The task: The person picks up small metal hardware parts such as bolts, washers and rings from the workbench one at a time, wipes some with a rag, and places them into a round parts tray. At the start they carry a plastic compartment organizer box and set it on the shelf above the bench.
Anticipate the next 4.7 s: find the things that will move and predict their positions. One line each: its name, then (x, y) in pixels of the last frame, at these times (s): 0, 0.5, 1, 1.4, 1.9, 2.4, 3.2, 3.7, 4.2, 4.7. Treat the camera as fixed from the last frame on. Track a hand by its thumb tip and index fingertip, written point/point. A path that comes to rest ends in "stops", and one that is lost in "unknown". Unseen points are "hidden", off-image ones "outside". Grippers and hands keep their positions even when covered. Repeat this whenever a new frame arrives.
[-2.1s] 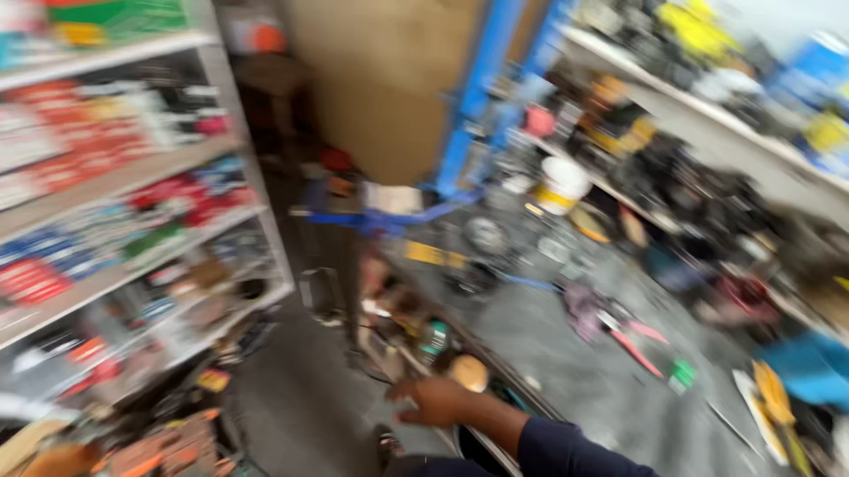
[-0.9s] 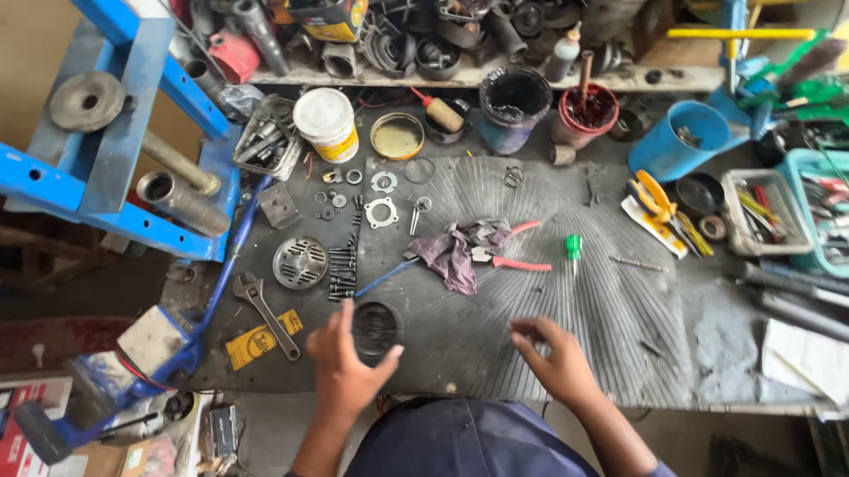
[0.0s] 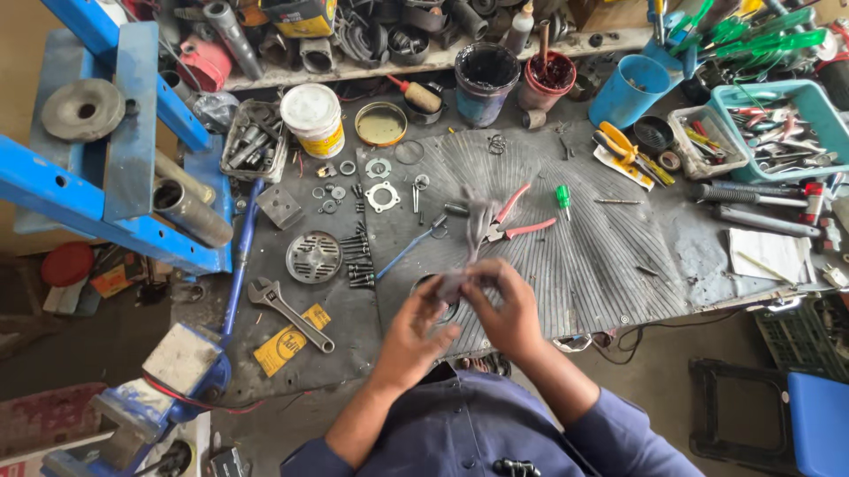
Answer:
purple rag: (464, 258) (370, 362) (401, 288) (443, 284) (423, 299) (420, 322) (477, 356) (410, 325) (414, 321) (393, 326)
round black parts tray: (435, 294) (435, 294) (452, 299) (478, 296) (463, 293) stops
thin blue hacksaw blade: (409, 249) (409, 249) (409, 249) (409, 249) (409, 249) (409, 249) (409, 249) (409, 249) (406, 251) (491, 200)
left hand: (455, 332)/(443, 280) (335, 319)/(330, 310) (389, 302)/(387, 291) (446, 316)/(452, 302) (418, 317)/(420, 298) (380, 275)/(386, 263) (476, 348)/(474, 340) (405, 320)/(399, 319) (406, 311)/(401, 320) (342, 321)/(354, 306)
right hand: (464, 285)/(468, 270) (452, 329)/(467, 284) (447, 329)/(464, 251) (460, 330)/(494, 251) (451, 335)/(461, 266) (450, 373)/(436, 352) (491, 331)/(490, 333) (457, 324)/(477, 267) (442, 229)/(428, 221) (528, 202)/(521, 194)

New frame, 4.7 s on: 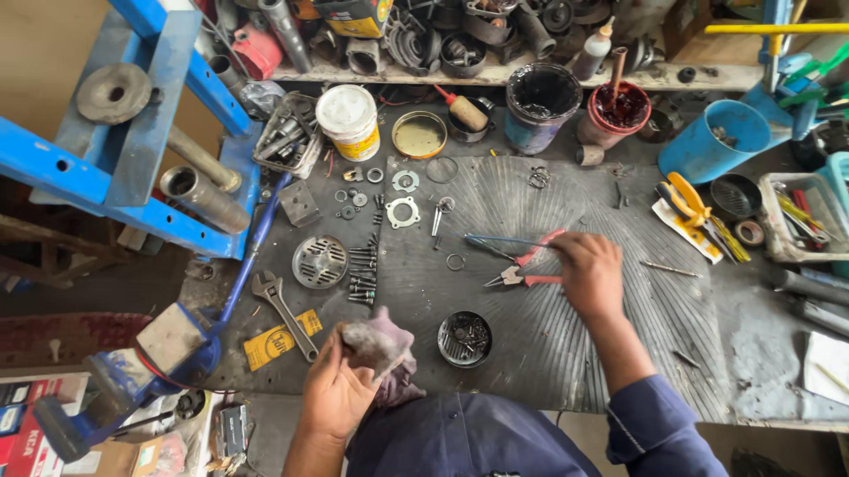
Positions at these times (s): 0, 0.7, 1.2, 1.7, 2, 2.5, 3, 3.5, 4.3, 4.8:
purple rag: (383, 352) (398, 358) (392, 343) (377, 338) (428, 328) (437, 324) (463, 317) (459, 301) (411, 330) (418, 339)
thin blue hacksaw blade: (517, 241) (537, 242) stops
small dark screw: hidden hidden hidden hidden (443, 321) (453, 318) (482, 295) (479, 290) (475, 283) (469, 283)
left hand: (330, 338)/(346, 325) (412, 384)/(395, 347) (376, 334)/(380, 317) (366, 325)/(354, 311) (431, 347)/(422, 330) (436, 315)/(431, 304) (473, 307)/(465, 292) (457, 298)/(450, 290) (388, 300)/(387, 287) (391, 321)/(397, 308)
right hand: (558, 251)/(552, 241) (463, 352)/(459, 299) (443, 280)/(437, 261) (440, 273)/(434, 265) (445, 327)/(434, 324) (449, 322)/(440, 314) (487, 307)/(483, 287) (469, 295)/(461, 303) (481, 292)/(486, 280) (483, 308)/(481, 296)

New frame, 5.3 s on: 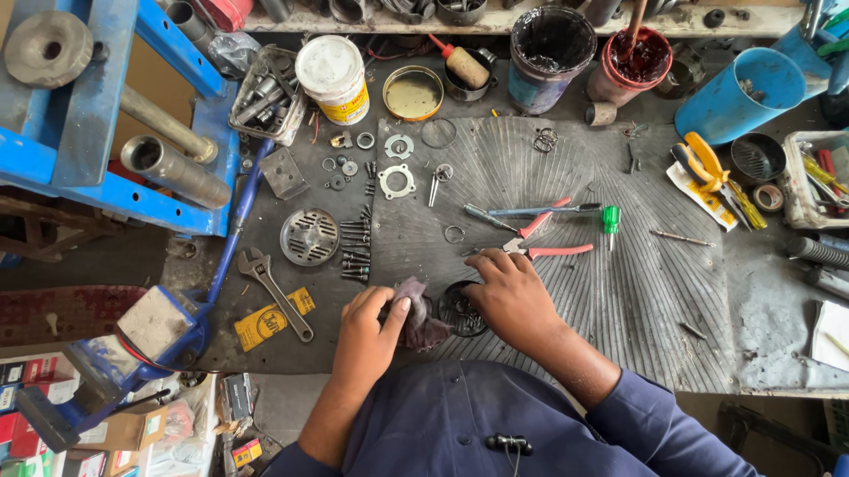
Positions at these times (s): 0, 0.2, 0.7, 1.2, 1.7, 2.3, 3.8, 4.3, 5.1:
purple rag: (417, 315) (411, 331) (427, 322) (424, 314) (413, 320) (399, 330) (430, 342) (421, 334) (411, 324)
dark metal bolt: hidden hidden (433, 307) (433, 308) (428, 313) (411, 331) (451, 337) (458, 320) (366, 205)
left hand: (406, 303)/(395, 299) (401, 308)/(386, 327) (410, 293)/(428, 302) (429, 301)/(439, 303) (404, 314)/(402, 297) (381, 336)/(379, 328) (420, 325)/(424, 317) (425, 331)/(421, 305) (366, 208)/(367, 203)
right hand: (476, 298)/(469, 290) (474, 298)/(470, 286) (439, 319)/(435, 301) (438, 318)/(433, 301) (435, 321)/(437, 306) (410, 330)/(404, 337) (466, 341)/(462, 336) (461, 334)/(468, 324) (456, 313)/(458, 285)

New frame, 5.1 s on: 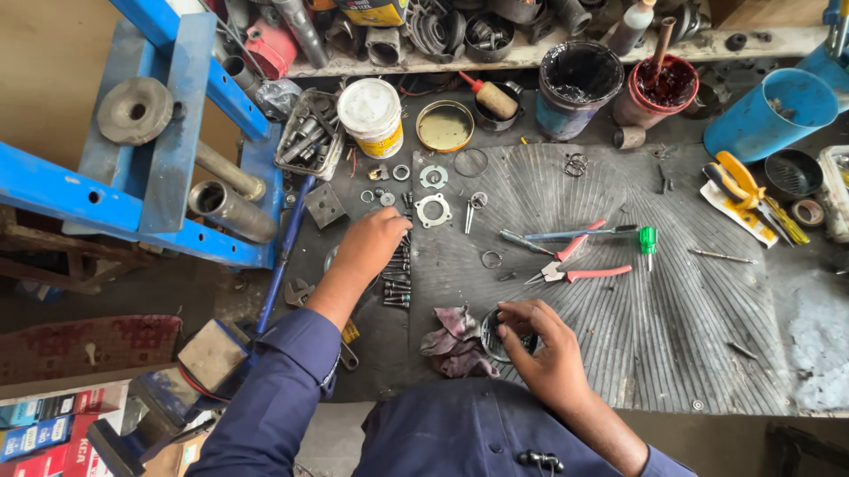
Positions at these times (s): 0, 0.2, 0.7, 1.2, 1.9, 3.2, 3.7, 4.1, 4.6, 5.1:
purple rag: (456, 343) (456, 343) (456, 343) (456, 343) (467, 349) (465, 320) (469, 321) (465, 308) (478, 333) (472, 322)
dark steel bolt: hidden hidden hidden hidden hidden (492, 317) (498, 322) (494, 344) (493, 316) (495, 311)
left hand: (405, 232)/(406, 227) (401, 234)/(408, 229) (397, 242)/(403, 238) (422, 252)/(419, 246) (462, 344)/(467, 323) (468, 327)/(468, 306) (470, 316)/(475, 304) (460, 301)/(471, 305) (464, 329)/(476, 307) (465, 322)/(467, 299)
right hand: (502, 332)/(502, 304) (506, 330)/(505, 307) (503, 331)/(501, 311) (539, 316)/(540, 298) (519, 321)/(516, 304) (490, 330)/(488, 305) (488, 336)/(489, 313) (483, 346)/(486, 321) (491, 316)/(479, 316) (493, 321)/(497, 314)

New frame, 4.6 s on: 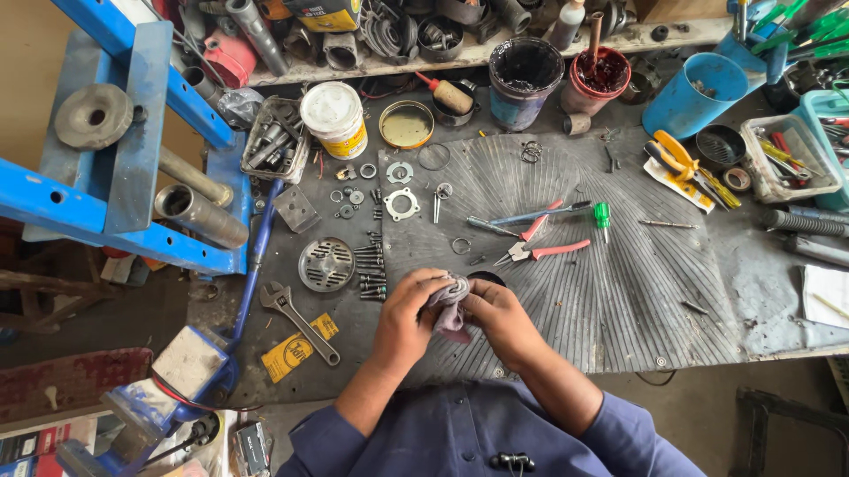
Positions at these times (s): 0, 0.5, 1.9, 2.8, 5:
dark steel bolt: (464, 294) (465, 288) (373, 223) hidden hidden
left hand: (437, 306)/(445, 282) (439, 302)/(438, 280) (371, 226)/(371, 222) outside (485, 350)/(485, 347)
right hand: (462, 294)/(451, 296) (464, 297)/(467, 291) (495, 278)/(505, 243) (591, 1)/outside outside

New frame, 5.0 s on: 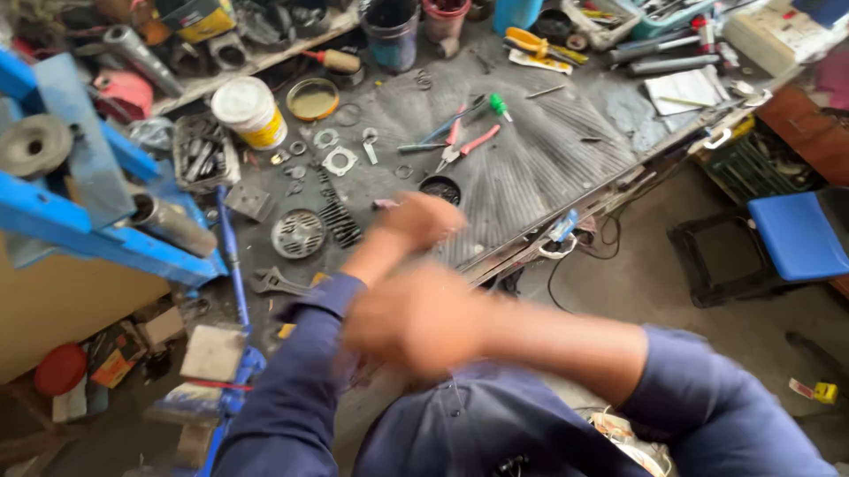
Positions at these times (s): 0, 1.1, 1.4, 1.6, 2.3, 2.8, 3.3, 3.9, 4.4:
purple rag: (386, 205) (386, 205) (386, 205) (386, 205) (386, 205) (386, 205) (391, 196) (386, 233) (384, 229)
left hand: (454, 227)/(453, 228) (187, 59)/(213, 75) (311, 122)/(310, 129) (380, 168)/(371, 174) (385, 167)/(384, 167) (440, 217)/(431, 195) (438, 215)/(435, 207) (438, 199)/(435, 200) (438, 198)/(434, 201)
right hand: (390, 344)/(372, 327) (330, 463)/(327, 473) unknown

